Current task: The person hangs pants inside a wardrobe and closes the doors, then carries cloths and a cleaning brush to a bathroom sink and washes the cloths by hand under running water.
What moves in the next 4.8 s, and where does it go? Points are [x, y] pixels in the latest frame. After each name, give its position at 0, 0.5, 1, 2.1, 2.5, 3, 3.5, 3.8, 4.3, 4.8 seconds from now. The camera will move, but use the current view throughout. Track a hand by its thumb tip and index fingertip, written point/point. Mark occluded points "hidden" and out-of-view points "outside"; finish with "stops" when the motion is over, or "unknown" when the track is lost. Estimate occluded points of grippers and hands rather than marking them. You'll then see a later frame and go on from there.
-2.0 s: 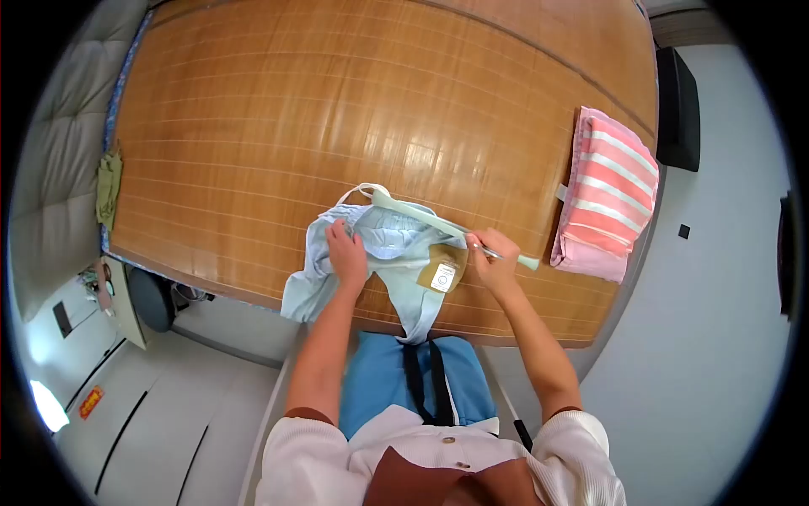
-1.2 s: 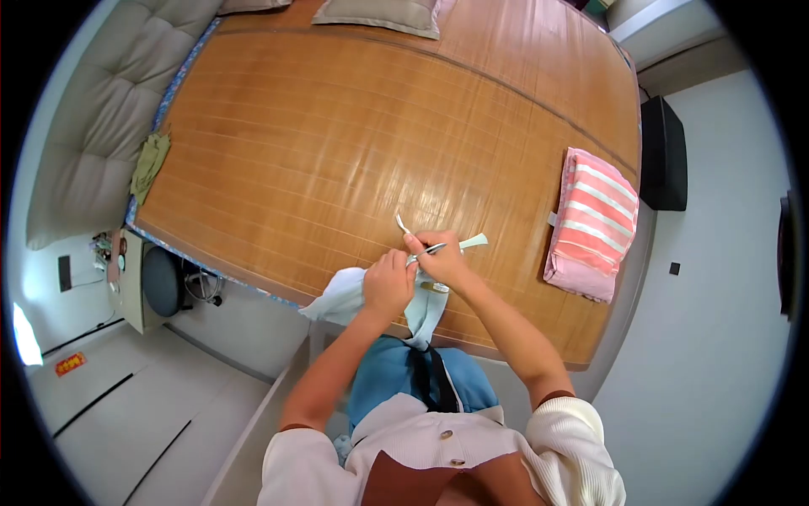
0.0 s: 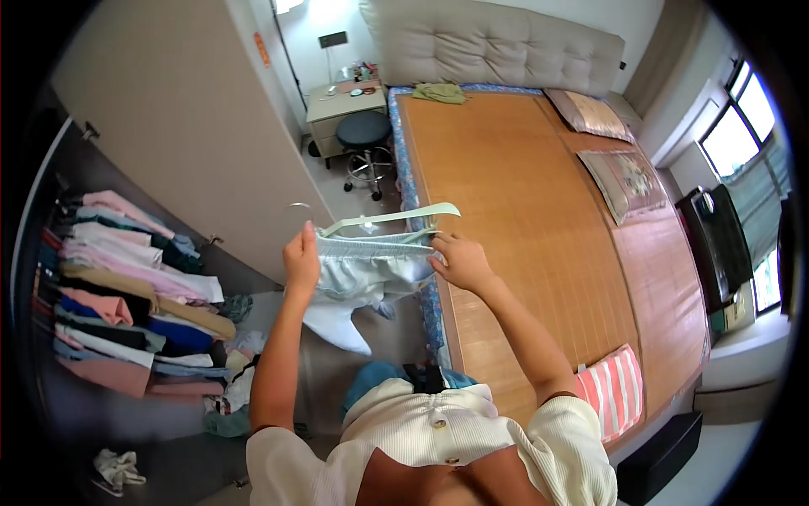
light blue pants with tan pocket: [367, 278] [316, 285] [285, 319] [239, 374] [201, 406] [125, 396] [133, 383] [137, 385] [129, 389] [129, 389]
pale green clothes hanger: [341, 224] [278, 273] [246, 291] [179, 378] [138, 403] [50, 368] stops
left hand: [308, 225]/[313, 244] [249, 271]/[251, 283] [203, 303]/[210, 309] [147, 397]/[144, 391] [108, 427]/[102, 423] [93, 433]/[85, 428] [96, 419]/[90, 415] [110, 428]/[104, 424] outside outside
right hand: [433, 259]/[437, 250] [338, 268]/[330, 261] [241, 293]/[240, 283] [204, 354]/[181, 344] [162, 405]/[142, 406] [69, 390]/[57, 385] [68, 381]/[59, 374] [79, 392]/[68, 384] [152, 465]/[136, 464] outside

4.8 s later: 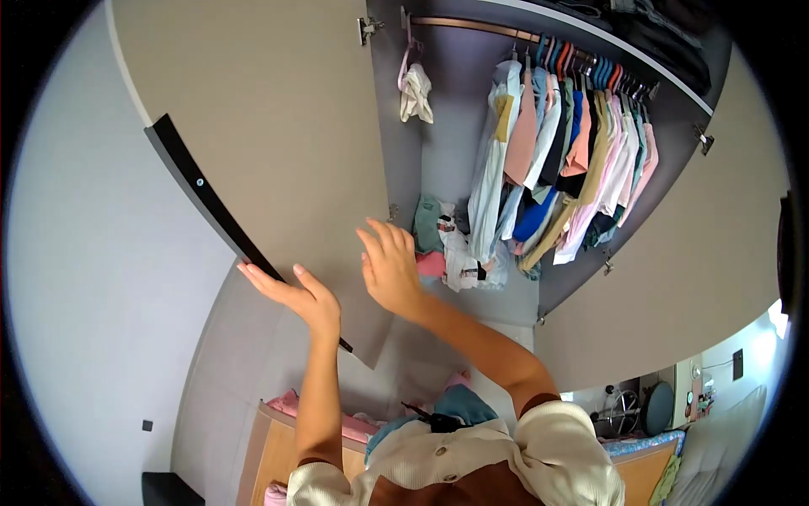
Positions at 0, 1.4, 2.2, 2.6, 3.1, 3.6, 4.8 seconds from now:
beige wardrobe door with black handle: [278, 158] [462, 76] [486, 116] [486, 116] [486, 116] [474, 147] [437, 170]
plain beige wardrobe door: [676, 266] [676, 266] [751, 290] [744, 286] [677, 225] [640, 199] [460, 201]
left hand: [296, 267]/[250, 264] [601, 226]/[578, 199] [707, 348]/[714, 328] [697, 347]/[706, 322] [613, 282]/[613, 256] [539, 240]/[531, 214] [294, 242]/[295, 239]
right hand: [369, 258]/[363, 231] [632, 263]/[638, 247] [719, 338]/[726, 334] [697, 337]/[706, 334] [616, 267]/[634, 252] [556, 237]/[584, 213] [318, 240]/[317, 226]

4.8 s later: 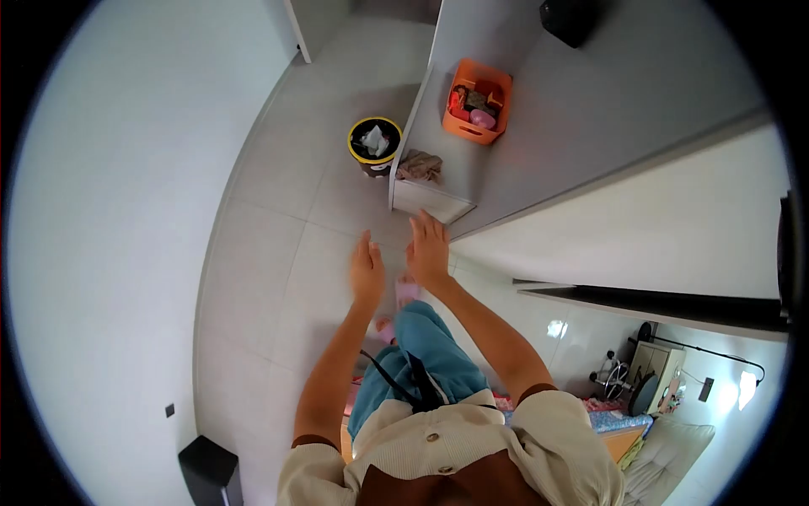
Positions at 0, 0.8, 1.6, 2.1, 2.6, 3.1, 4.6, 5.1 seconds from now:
brown cloth: [420, 167] [414, 158] outside outside outside outside outside outside
left hand: [373, 245]/[367, 232] [371, 159]/[372, 153] outside outside outside outside outside outside
right hand: [414, 243]/[414, 219] [413, 166]/[424, 153] [311, 1]/outside outside outside outside outside outside

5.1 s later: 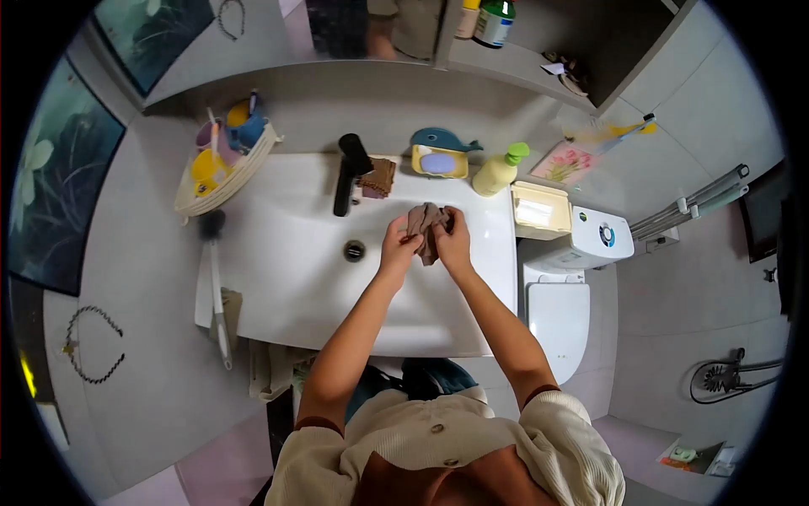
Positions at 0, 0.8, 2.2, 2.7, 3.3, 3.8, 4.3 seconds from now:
brown cloth: [429, 230] [376, 208] [279, 470] [230, 497] [142, 414] [104, 314] [120, 195]
olive green cloth: [229, 316] [229, 316] [262, 460] [230, 499] [142, 411] [106, 301] [127, 183]
white long-handled brush with gray bristles: [216, 286] [216, 286] [254, 436] [210, 483] [130, 390] [108, 287] [135, 168]
left hand: [420, 237]/[408, 217] [352, 210]/[346, 197] [248, 458]/[259, 455] [208, 491]/[213, 490] [128, 404]/[131, 401] [99, 299]/[104, 296] [123, 173]/[129, 176]
right hand: [436, 224]/[446, 209] [369, 180]/[378, 181] [251, 461]/[255, 452] [209, 490]/[216, 494] [127, 400]/[131, 399] [96, 297]/[102, 295] [120, 174]/[128, 171]

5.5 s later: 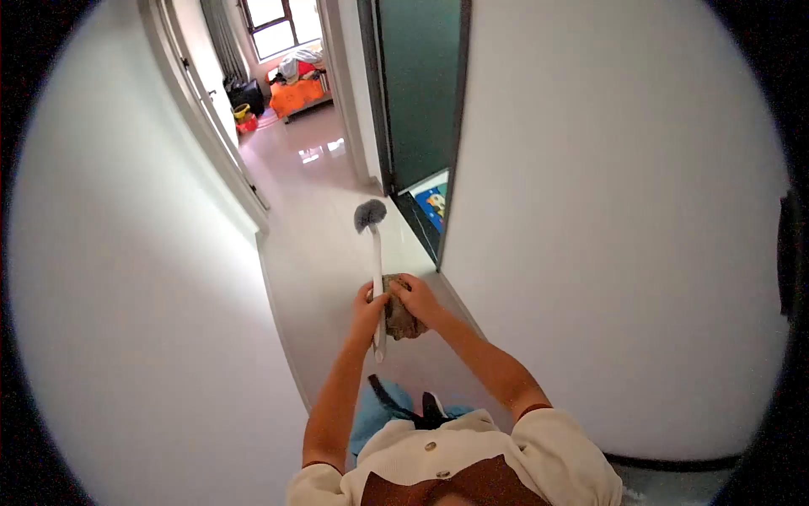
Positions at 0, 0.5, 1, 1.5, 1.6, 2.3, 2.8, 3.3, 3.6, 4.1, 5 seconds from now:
brown cloth: [404, 320] [393, 156] [422, 105] [476, 102] [490, 102] [565, 100] [584, 108] [573, 97] [550, 85] [542, 83] [575, 98]
olive green cloth: [394, 292] [387, 133] [425, 88] [484, 89] [497, 90] [570, 90] [588, 98] [573, 86] [551, 75] [542, 74] [574, 87]
white long-handled brush with gray bristles: [378, 278] [390, 143] [426, 101] [481, 103] [492, 100] [556, 95] [572, 103] [552, 87] [534, 78] [524, 75] [530, 74]
left hand: [386, 292]/[379, 283] [390, 148]/[394, 148] [422, 105]/[427, 106] [476, 105]/[475, 108] [489, 101]/[489, 105] [558, 98]/[557, 98] [575, 105]/[571, 104] [554, 94]/[551, 88] [533, 85]/[533, 80] [523, 81]/[523, 76] [568, 97]/[564, 95]
right hand: [392, 283]/[391, 281] [401, 145]/[403, 147] [434, 101]/[439, 106] [492, 102]/[495, 107] [504, 103]/[507, 108] [575, 100]/[575, 103] [591, 108]/[591, 111] [571, 97]/[570, 98] [547, 85]/[546, 87] [540, 84]/[539, 85] [572, 96]/[570, 98]

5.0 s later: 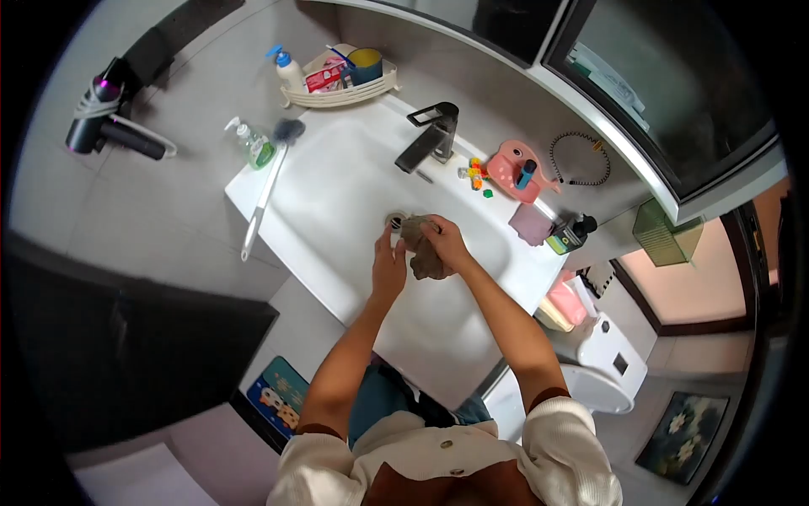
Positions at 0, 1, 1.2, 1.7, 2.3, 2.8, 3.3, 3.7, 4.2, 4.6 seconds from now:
brown cloth: [427, 262] [476, 233] [476, 233] [476, 233] [476, 233] [476, 233] [476, 233] [476, 233] [463, 226] [394, 206]
olive green cloth: [415, 233] [462, 254] [462, 254] [462, 254] [462, 254] [462, 254] [462, 254] [430, 256] [418, 266] [439, 294]
dark metal faucet lever with open loop: [432, 115] [446, 119] [448, 118] stops
left hand: [404, 245]/[394, 228] [412, 181]/[407, 168] [414, 195]/[413, 182] [451, 156]/[439, 141] [473, 137]/[453, 128] [473, 132]/[452, 124] [460, 209]/[446, 194] [431, 272]/[418, 265] [422, 276]/[419, 281] [376, 217]/[381, 221]
right hand: [423, 226]/[420, 222] [443, 131]/[435, 139] [455, 127]/[446, 138] [457, 124]/[447, 138] [459, 117]/[453, 135] [458, 114]/[452, 132] [469, 135]/[458, 155] [437, 247]/[430, 234] [442, 232]/[437, 225] [398, 206]/[393, 198]

